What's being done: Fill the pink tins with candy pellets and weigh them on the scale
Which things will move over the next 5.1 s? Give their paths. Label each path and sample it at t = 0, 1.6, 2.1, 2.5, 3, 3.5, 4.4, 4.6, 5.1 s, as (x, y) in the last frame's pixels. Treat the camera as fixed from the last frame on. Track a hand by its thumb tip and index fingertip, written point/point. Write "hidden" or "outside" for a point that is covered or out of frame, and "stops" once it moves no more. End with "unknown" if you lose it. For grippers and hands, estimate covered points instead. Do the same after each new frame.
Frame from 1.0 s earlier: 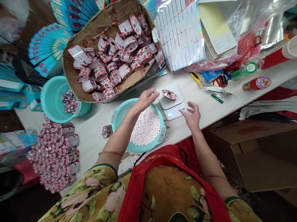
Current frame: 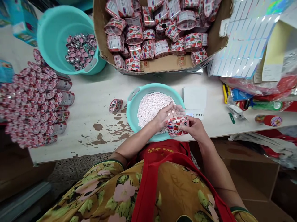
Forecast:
pink strawberry-print tin: (177, 126) (205, 96) (202, 96) (200, 96) (104, 116) (79, 112) (78, 113) (81, 115) (81, 115)
pink strawberry-print tin: (148, 49) (167, 55) (236, 122) (224, 120) (222, 113) (215, 110) (202, 103) (201, 105) (214, 113)
left hand: (172, 102)/(180, 108) (160, 57)/(161, 65) (200, 95)/(200, 90) (198, 97)/(197, 99) (105, 116)/(103, 120) (86, 108)/(84, 110) (87, 110)/(89, 111) (91, 94)/(94, 96) (132, 26)/(117, 35)
right hand: (176, 126)/(176, 121) (221, 109)/(221, 104) (232, 122)/(239, 121) (221, 122)/(226, 123) (212, 115)/(223, 110) unknown

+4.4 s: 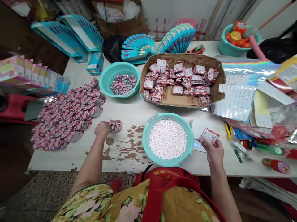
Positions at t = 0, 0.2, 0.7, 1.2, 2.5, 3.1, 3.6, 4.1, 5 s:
pink strawberry-print tin: (209, 137) (208, 139) (219, 149) (224, 150) (174, 143) (178, 142) (178, 141) (179, 140) (213, 140)
left hand: (109, 124)/(109, 126) (120, 114)/(120, 115) (163, 79)/(151, 81) unknown
right hand: (205, 140)/(210, 138) (204, 140)/(209, 139) (216, 150)/(221, 150) (223, 153)/(228, 152) (169, 146)/(172, 140) (172, 144)/(175, 137) (173, 144)/(175, 137) (174, 142)/(176, 135) (211, 139)/(214, 136)

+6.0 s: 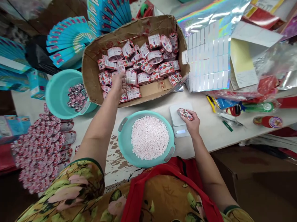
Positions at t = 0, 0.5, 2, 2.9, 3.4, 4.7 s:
pink strawberry-print tin: (185, 114) (183, 115) (183, 115) (183, 115) (183, 115) (99, 137)
pink strawberry-print tin: (121, 68) hidden (192, 157) (202, 156) (203, 156) (174, 148)
right hand: (182, 116)/(186, 110) (201, 129)/(202, 123) (189, 157)/(192, 147) (202, 155)/(203, 146) (202, 155)/(203, 147) (169, 151)/(174, 139)

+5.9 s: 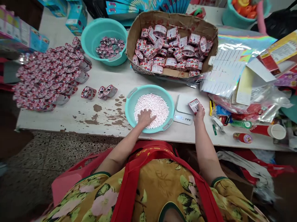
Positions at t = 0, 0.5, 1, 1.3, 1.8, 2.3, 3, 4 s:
pink strawberry-print tin: (195, 106) (174, 115) (157, 129) (153, 134) (166, 116) (155, 111) (154, 107) (155, 104)
left hand: (156, 116)/(151, 112) (153, 114)/(150, 109) (147, 104)/(145, 98) (149, 98)/(148, 95) (158, 111)/(156, 110) (144, 96)/(144, 99) (142, 89)/(144, 97) (145, 83)/(147, 95)
right hand: (200, 103)/(198, 104) (179, 111)/(177, 111) (161, 125)/(161, 125) (154, 127)/(153, 128) (163, 115)/(166, 110) (151, 114)/(152, 108) (150, 111)/(151, 105) (152, 107)/(152, 102)

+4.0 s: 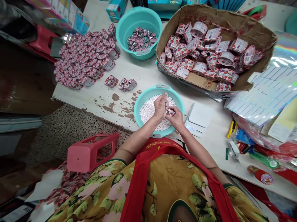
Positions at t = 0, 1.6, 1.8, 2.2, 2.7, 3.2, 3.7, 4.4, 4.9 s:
pink strawberry-print tin: (170, 112) (200, 112) (200, 112) (200, 112) (200, 112) (200, 112) (200, 112) (194, 98) (130, 92)
pink strawberry-print tin: (226, 75) (230, 75) (189, 111) (166, 114) (165, 112) (165, 110) (171, 115) (209, 117) (203, 114)
left hand: (166, 90)/(165, 102) (156, 102)/(159, 107) (158, 102)/(159, 107) (158, 96)/(159, 103) (158, 93)/(159, 103) (160, 92)/(160, 100) (151, 90)/(153, 95) (186, 102)/(189, 103) (130, 93)/(129, 95)
right hand: (166, 115)/(167, 109) (228, 77)/(226, 74) (187, 110)/(191, 105) (162, 117)/(162, 111) (161, 116)/(163, 110) (161, 114)/(163, 109) (168, 119)/(170, 112) (206, 117)/(213, 117) (192, 58)/(197, 62)

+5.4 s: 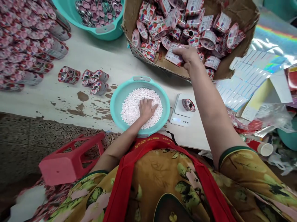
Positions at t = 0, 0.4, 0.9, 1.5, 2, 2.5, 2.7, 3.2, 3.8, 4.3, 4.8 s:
pink strawberry-print tin: (171, 81) (177, 99) (150, 112) (150, 108) (152, 106) (152, 106) (152, 107) (160, 112) (204, 119) (206, 124) (208, 123)
left hand: (157, 106)/(153, 102) (150, 114)/(149, 115) (135, 100)/(138, 106) (140, 96)/(141, 102) (141, 88)/(144, 97) (144, 86)/(147, 93) (145, 89)/(148, 96) (146, 119)/(144, 118) (153, 107)/(151, 107) (192, 108)/(193, 106) (194, 95)/(188, 97)

